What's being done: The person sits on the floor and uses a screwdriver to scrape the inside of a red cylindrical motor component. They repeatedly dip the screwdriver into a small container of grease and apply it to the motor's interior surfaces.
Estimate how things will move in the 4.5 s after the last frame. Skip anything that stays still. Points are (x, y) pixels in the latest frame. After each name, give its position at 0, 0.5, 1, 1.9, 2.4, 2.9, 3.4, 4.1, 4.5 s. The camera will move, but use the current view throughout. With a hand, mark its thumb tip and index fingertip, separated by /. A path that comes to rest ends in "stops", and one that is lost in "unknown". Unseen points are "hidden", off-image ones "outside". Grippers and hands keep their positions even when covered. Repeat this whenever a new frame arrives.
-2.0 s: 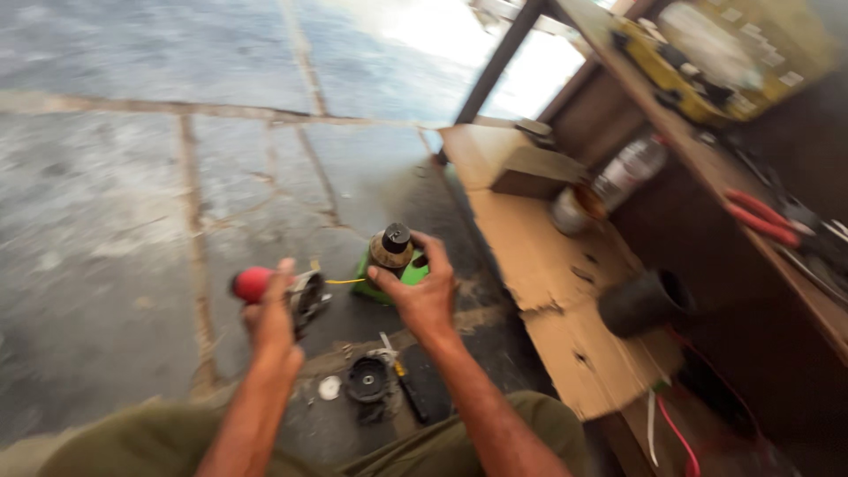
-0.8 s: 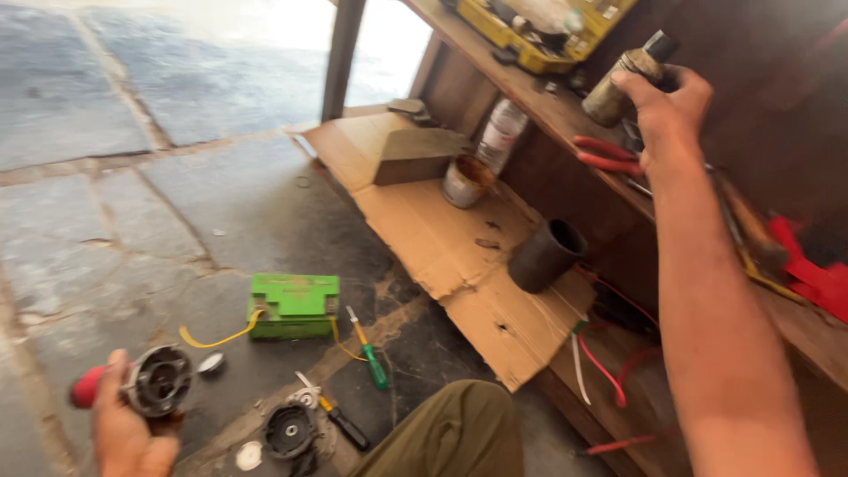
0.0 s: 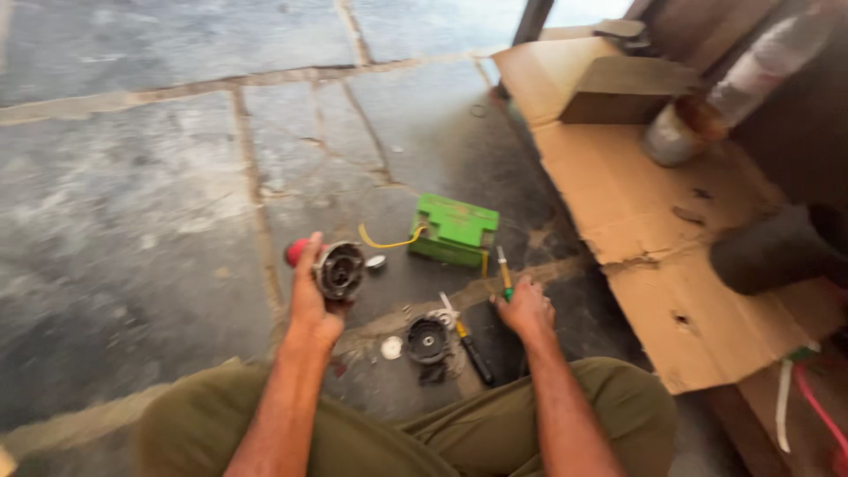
red cylindrical motor with metal housing: (327, 265) (309, 262) (324, 259) (323, 253) (319, 255) (316, 252) (315, 257) stops
green-handled screwdriver: (506, 281) (561, 274) (412, 284) (396, 295) (382, 309) (386, 301) (387, 304) (377, 308) (383, 303)
left hand: (313, 237)/(325, 247) (290, 231)/(300, 233) (309, 227)/(319, 240) (309, 228)/(324, 236) (301, 226)/(313, 233) (296, 229)/(311, 229) (302, 224)/(310, 234) stops
right hand: (492, 296)/(519, 281) (551, 280)/(562, 265) (418, 300)/(423, 278) (406, 312)/(410, 290) (395, 322)/(400, 302) (403, 308)/(399, 305) (395, 318)/(394, 299) (387, 330)/(391, 299) (395, 319)/(393, 295)

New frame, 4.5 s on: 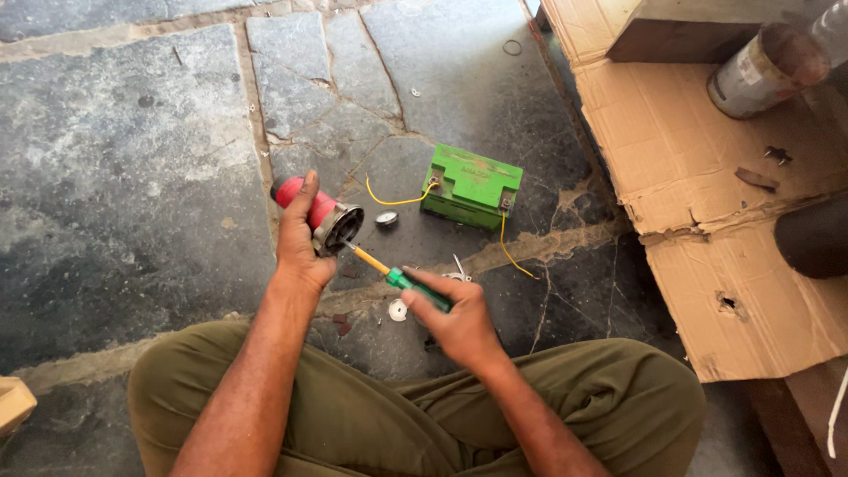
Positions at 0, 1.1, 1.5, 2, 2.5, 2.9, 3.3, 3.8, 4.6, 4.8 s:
red cylindrical motor with metal housing: (322, 216) (330, 216) (323, 214) (334, 199) (340, 213) (335, 207) (335, 211) (339, 219) (325, 211) (327, 207)
green-handled screwdriver: (395, 277) (394, 279) (413, 272) (400, 277) (400, 284) (399, 277) (402, 283) (389, 295) (380, 289) (394, 274)
left hand: (309, 180)/(321, 192) (305, 188)/(320, 192) (295, 186)/(327, 190) (296, 177)/(342, 175) (306, 179)/(344, 182) (294, 179)/(338, 180) (287, 179)/(339, 181) (292, 179)/(339, 185) (278, 177)/(322, 181) (284, 176)/(317, 181)
right hand: (408, 294)/(408, 267) (406, 294)/(406, 274) (426, 296)/(435, 267) (409, 315)/(411, 286) (405, 312)/(417, 283) (410, 316)/(413, 289) (405, 311)/(417, 284) (401, 319)/(410, 289) (399, 324)/(393, 290) (406, 320)/(398, 287)

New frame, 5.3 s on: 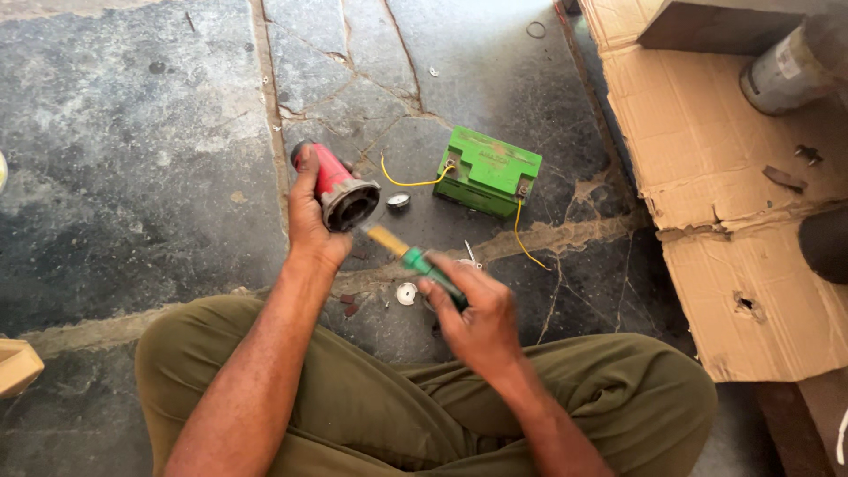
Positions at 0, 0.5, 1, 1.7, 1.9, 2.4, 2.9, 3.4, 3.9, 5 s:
red cylindrical motor with metal housing: (338, 188) (339, 199) (342, 199) (316, 193) (313, 191) (313, 185) (314, 185) (319, 190) (369, 216) (381, 223)
green-handled screwdriver: (413, 258) (408, 267) (410, 265) (492, 250) (480, 259) (499, 286) stops
slotted silver rotor: hidden hidden hidden hidden hidden hidden hidden hidden (427, 230) (403, 238)
left hand: (305, 151)/(327, 155) (300, 151)/(324, 163) (302, 151)/(328, 162) (256, 168)/(293, 169) (254, 170)/(289, 172) (247, 167)/(284, 164) (249, 163)/(287, 163) (256, 166)/(290, 166) (345, 180)/(358, 189) (360, 198)/(384, 199)
right hand: (421, 287)/(429, 254) (423, 282)/(429, 256) (424, 281)/(431, 253) (496, 267)/(514, 260) (488, 272)/(503, 258) (368, 327)/(349, 308) (323, 335)/(296, 312) (334, 330)/(314, 303) (427, 249)/(433, 223) (403, 260)/(413, 222)

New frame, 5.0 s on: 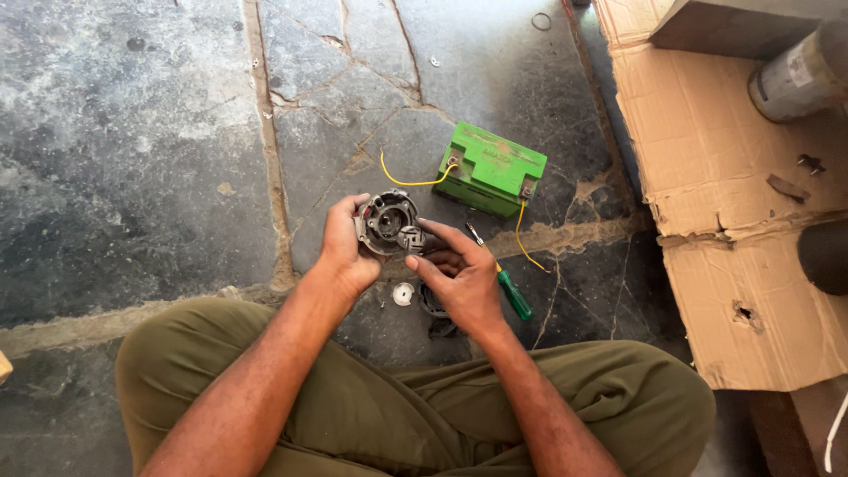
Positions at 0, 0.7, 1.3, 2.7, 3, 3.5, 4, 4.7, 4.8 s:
red cylindrical motor with metal housing: (386, 221) (384, 219) (346, 195) (380, 207) (375, 204) (376, 208) (376, 209) (393, 221) (395, 226)
slotted silver rotor: (412, 240) (439, 259) hidden (441, 237) (453, 234) (463, 239) (458, 247) (430, 241) (427, 245)
left hand: (364, 195)/(389, 196) (362, 193)/(384, 193) (316, 178)/(332, 171) (359, 180)/(395, 179) (356, 175)/(401, 176) (352, 180)/(390, 176) (350, 183)/(391, 179) (365, 195)/(410, 192) (356, 184)/(406, 195)
right hand: (411, 262)/(421, 223) (457, 241)/(446, 221) (360, 322)/(358, 290) (443, 256)/(443, 221) (469, 250)/(451, 217) (487, 250)/(450, 225) (477, 256)/(448, 226) (427, 261)/(442, 228) (424, 264)/(441, 234)

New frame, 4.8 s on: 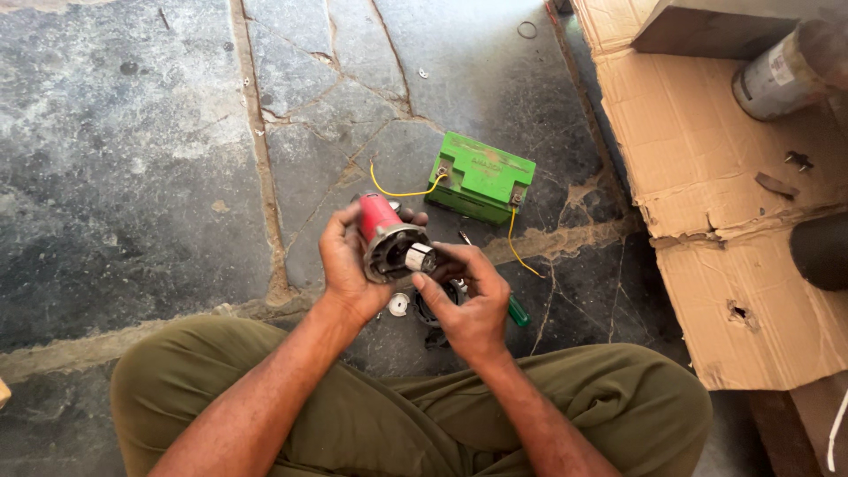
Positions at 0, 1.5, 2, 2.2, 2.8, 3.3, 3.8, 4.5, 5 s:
red cylindrical motor with metal housing: (388, 240) (403, 258) (402, 258) (360, 222) (345, 214) (350, 217) (362, 225) stops
slotted silver rotor: (420, 258) (411, 269) (406, 263) (364, 225) (351, 218) (356, 220) (368, 230) stops
left hand: (349, 200)/(399, 209) (382, 220)/(433, 239) (381, 217)/(424, 231) (326, 190)/(342, 195) (304, 188)/(322, 192) (313, 190)/(327, 198) (330, 194)/(347, 203) stops
right hand: (417, 277)/(433, 248) (407, 287)/(424, 262) (404, 275)/(421, 256) (443, 237)/(453, 223) (358, 345)/(348, 331) (371, 312)/(361, 293) (424, 255)/(423, 232) (414, 269)/(418, 256) (417, 268)/(422, 256)

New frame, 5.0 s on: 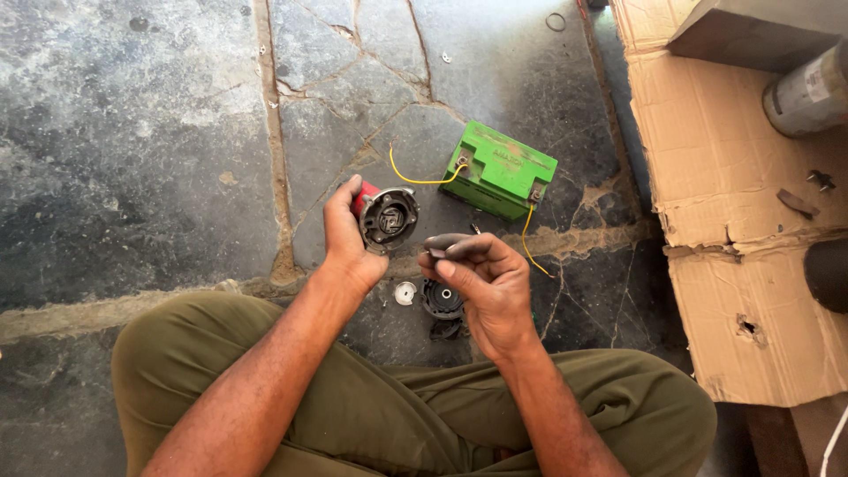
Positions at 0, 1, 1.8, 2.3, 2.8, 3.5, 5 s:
red cylindrical motor with metal housing: (386, 215) (390, 217) (390, 218) (390, 218) (397, 224) (411, 239) (391, 206)
slotted silver rotor: (391, 220) (394, 224) (394, 225) (394, 225) (403, 231) (422, 245) (395, 206)
left hand: (354, 177)/(369, 190) (361, 179)/(392, 191) (363, 180)/(398, 190) (363, 181)/(391, 192) (371, 185)/(402, 196) (391, 198)/(406, 211) (361, 172)/(386, 175)
right hand: (447, 265)/(453, 253) (453, 251)/(455, 227) (447, 255)/(454, 232) (446, 259)/(454, 244) (440, 253)/(446, 239) (432, 262)/(431, 248) (368, 337)/(355, 319)

